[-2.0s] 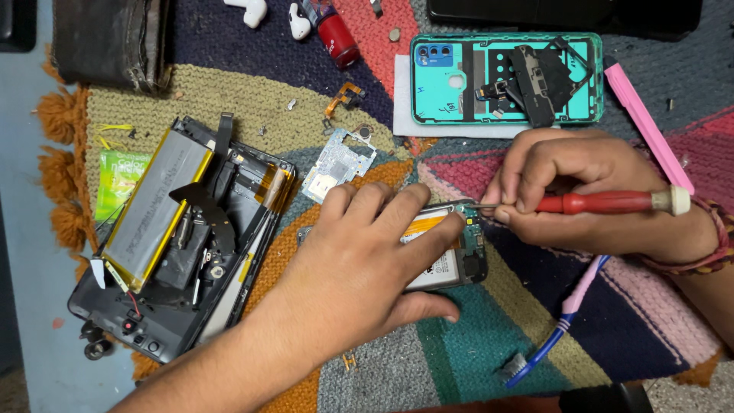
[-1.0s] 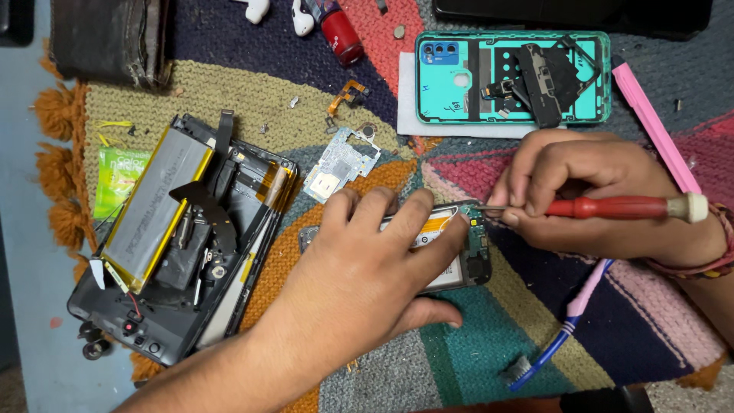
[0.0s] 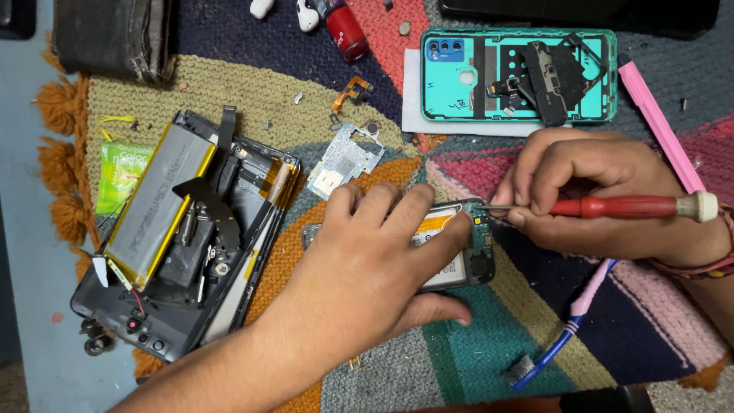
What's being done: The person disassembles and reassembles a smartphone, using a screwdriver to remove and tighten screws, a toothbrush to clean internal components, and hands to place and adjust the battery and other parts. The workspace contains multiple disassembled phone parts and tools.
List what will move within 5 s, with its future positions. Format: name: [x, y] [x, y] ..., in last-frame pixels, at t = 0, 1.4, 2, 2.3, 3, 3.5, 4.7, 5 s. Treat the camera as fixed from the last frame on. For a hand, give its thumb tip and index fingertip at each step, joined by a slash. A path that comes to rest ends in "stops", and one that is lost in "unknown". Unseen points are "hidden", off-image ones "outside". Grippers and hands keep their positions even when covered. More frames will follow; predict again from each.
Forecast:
red-handled screwdriver: [603, 208] [598, 209] [598, 209] [606, 201] [613, 211] [642, 217] [680, 166] [678, 209]
left hand: [465, 324]/[464, 225] [463, 321]/[466, 225] [462, 322]/[465, 221] [457, 319]/[466, 222] [431, 276]/[440, 219] [403, 262]/[430, 230] [458, 349]/[445, 259] [471, 343]/[453, 248]
right hand: [518, 222]/[544, 219] [519, 222]/[545, 221] [515, 223]/[545, 221] [517, 213]/[550, 209] [514, 200]/[535, 191] [522, 191]/[541, 174] [613, 152]/[642, 129] [596, 201]/[611, 162]

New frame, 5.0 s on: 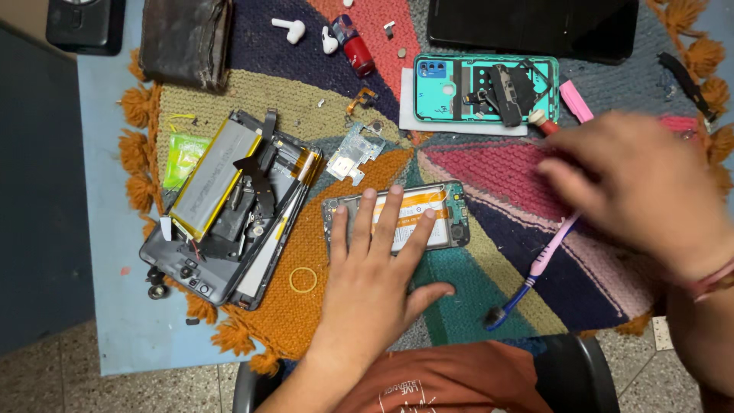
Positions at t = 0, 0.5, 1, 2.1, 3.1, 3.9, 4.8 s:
blue and pink toothbrush: [539, 264] [539, 264] [535, 270] [514, 239] [535, 250] stops
left hand: [449, 295]/[431, 210] [449, 289]/[429, 211] [453, 291]/[433, 209] [455, 288]/[426, 208] [492, 313]/[477, 260] [468, 320]/[453, 292] [457, 335]/[427, 323]
right hand: [542, 176]/[550, 146] [468, 255]/[448, 217] [541, 269]/[512, 244] [530, 274]/[511, 229] [545, 266]/[515, 225] [546, 268]/[515, 228] [543, 266]/[510, 227]

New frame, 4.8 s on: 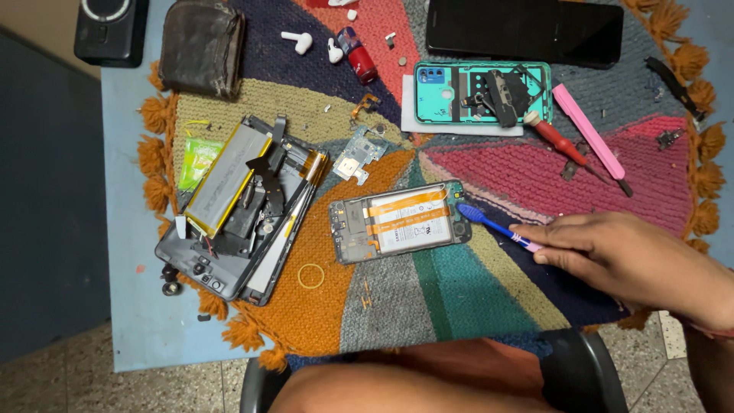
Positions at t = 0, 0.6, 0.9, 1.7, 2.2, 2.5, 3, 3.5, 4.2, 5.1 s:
blue and pink toothbrush: [532, 245] [529, 246] [532, 245] [529, 244] [581, 210] [568, 220] [570, 218] [621, 155] hidden [616, 177]
left hand: [459, 326]/[430, 315] [455, 357]/[422, 352] [454, 344]/[424, 335] [403, 280]/[396, 230] [398, 274]/[389, 230] [397, 271]/[387, 230] [398, 271]/[387, 227] [389, 259]/[377, 216] [387, 256]/[363, 204] [387, 256]/[360, 201]
right hand: [542, 263]/[508, 226] [538, 267]/[511, 230] [539, 266]/[511, 227] [543, 260]/[507, 221] [584, 230]/[577, 197] [576, 240]/[562, 210] [577, 238]/[563, 207] [635, 167]/[646, 134] [515, 139]/[509, 86] [517, 128]/[491, 58]

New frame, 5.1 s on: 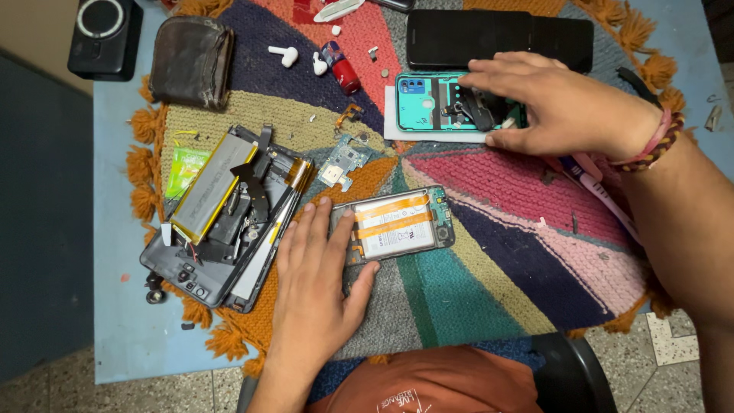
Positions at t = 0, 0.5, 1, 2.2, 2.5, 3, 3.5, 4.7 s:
black plastic speaker cover: [476, 109] [476, 109] [475, 107] [475, 107] [475, 106] [476, 107] [476, 116] [471, 181]
right hand: [495, 143]/[467, 80] [493, 141]/[470, 88] [489, 142]/[474, 97] [485, 144]/[469, 104] [487, 140]/[469, 104] [485, 141]/[469, 107] [484, 143]/[468, 98] [482, 222]/[471, 180]

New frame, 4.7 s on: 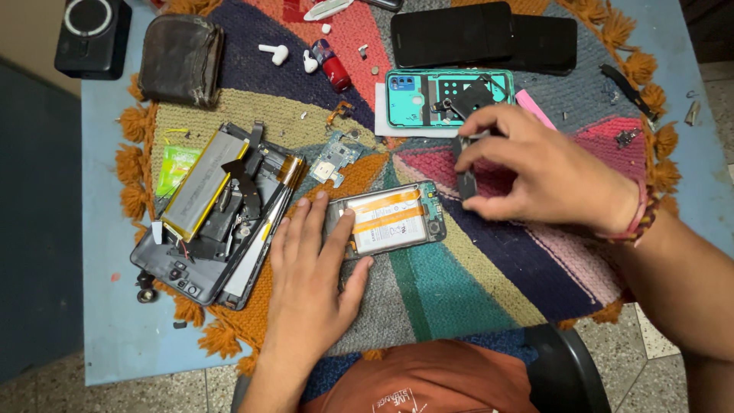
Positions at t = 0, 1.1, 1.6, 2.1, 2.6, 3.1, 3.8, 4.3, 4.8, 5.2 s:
black plastic speaker cover: [464, 170] [444, 203] [440, 207] [441, 208] [440, 207] [439, 206] [438, 208] [437, 210] [433, 214] [432, 214]
left hand: [367, 262]/[347, 211] [398, 263]/[399, 222] [406, 267]/[399, 212] [421, 276]/[417, 211] [424, 276]/[410, 203] [421, 275]/[412, 210] [419, 273]/[407, 207] stops
right hand: [474, 211]/[464, 169] [457, 238]/[442, 197] [453, 244]/[439, 199] [456, 243]/[441, 200] [454, 242]/[441, 199] [452, 242]/[438, 199] [452, 242]/[436, 200] [452, 246]/[433, 196] [447, 249]/[429, 200] [446, 250]/[430, 201]

